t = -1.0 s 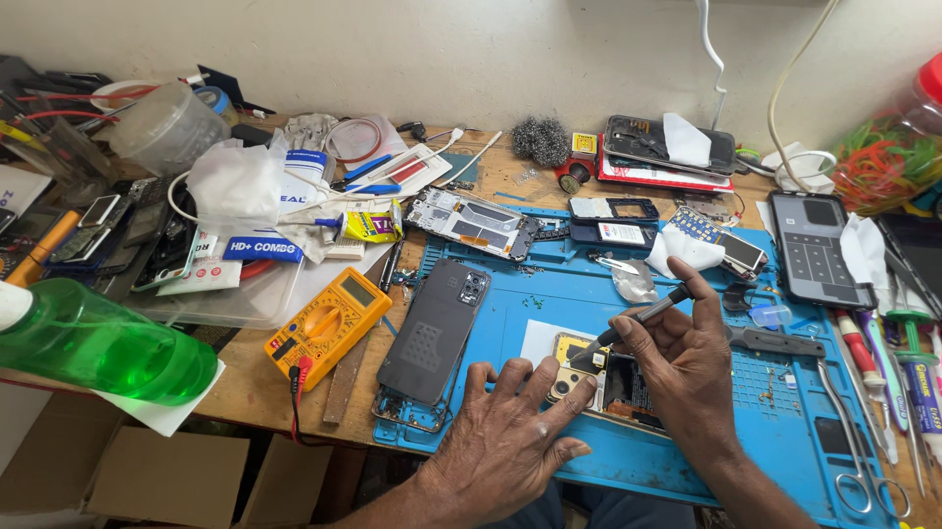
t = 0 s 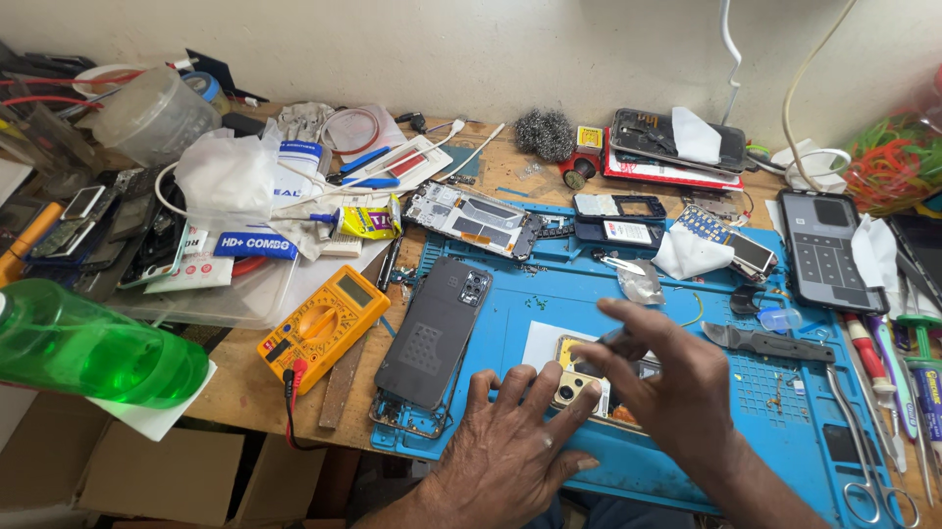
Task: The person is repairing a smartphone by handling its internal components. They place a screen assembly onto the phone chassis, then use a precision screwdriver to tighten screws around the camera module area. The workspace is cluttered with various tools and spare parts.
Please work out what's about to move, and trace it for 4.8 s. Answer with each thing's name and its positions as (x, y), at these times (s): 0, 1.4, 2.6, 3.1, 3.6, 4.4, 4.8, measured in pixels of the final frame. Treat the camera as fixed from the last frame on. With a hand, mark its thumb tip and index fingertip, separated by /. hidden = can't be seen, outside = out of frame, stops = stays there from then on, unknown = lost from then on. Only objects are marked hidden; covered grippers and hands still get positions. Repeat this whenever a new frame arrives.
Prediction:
precision screwdriver: (612, 341) (598, 334) (605, 275) (593, 272) (625, 281) (646, 290) (631, 285)
left hand: (590, 464)/(591, 390) (586, 469)/(577, 385) (568, 471)/(552, 410) (563, 466)/(548, 408) (549, 336)/(545, 314) (546, 317)/(565, 318) (506, 315)/(536, 290)
right hand: (588, 356)/(600, 298) (579, 358)/(588, 292) (599, 283)/(630, 221) (588, 282)/(617, 221) (623, 283)/(665, 225) (640, 293)/(684, 236) (621, 293)/(662, 232)

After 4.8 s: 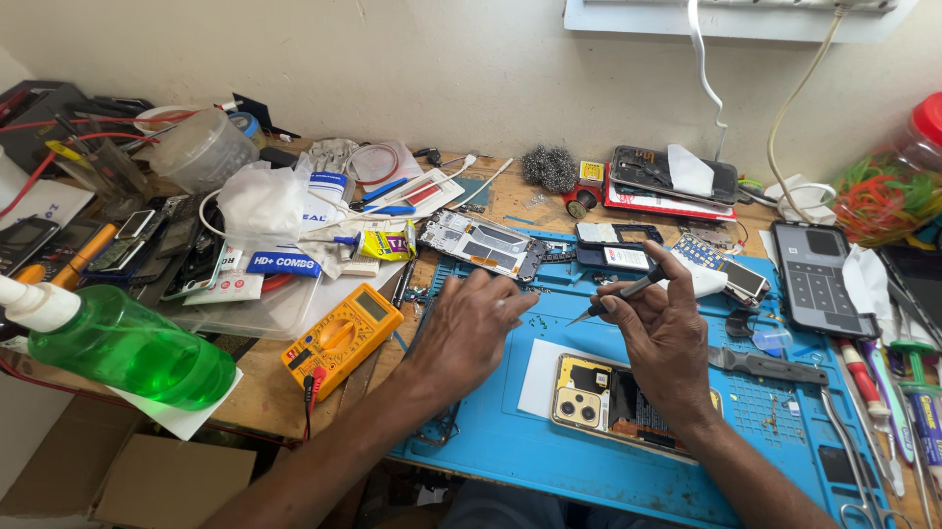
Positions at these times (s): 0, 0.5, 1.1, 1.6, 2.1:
precision screwdriver: (620, 295) (609, 290) (623, 314) (623, 313) (596, 324)
left hand: (504, 324)/(532, 301) (515, 365)/(534, 334) (565, 443)/(546, 353) (562, 441)/(547, 355) (561, 436)/(551, 354)
right hand: (611, 302)/(646, 246) (604, 296)/(635, 242) (619, 310)/(653, 265) (615, 314)/(652, 268) (587, 345)/(592, 288)

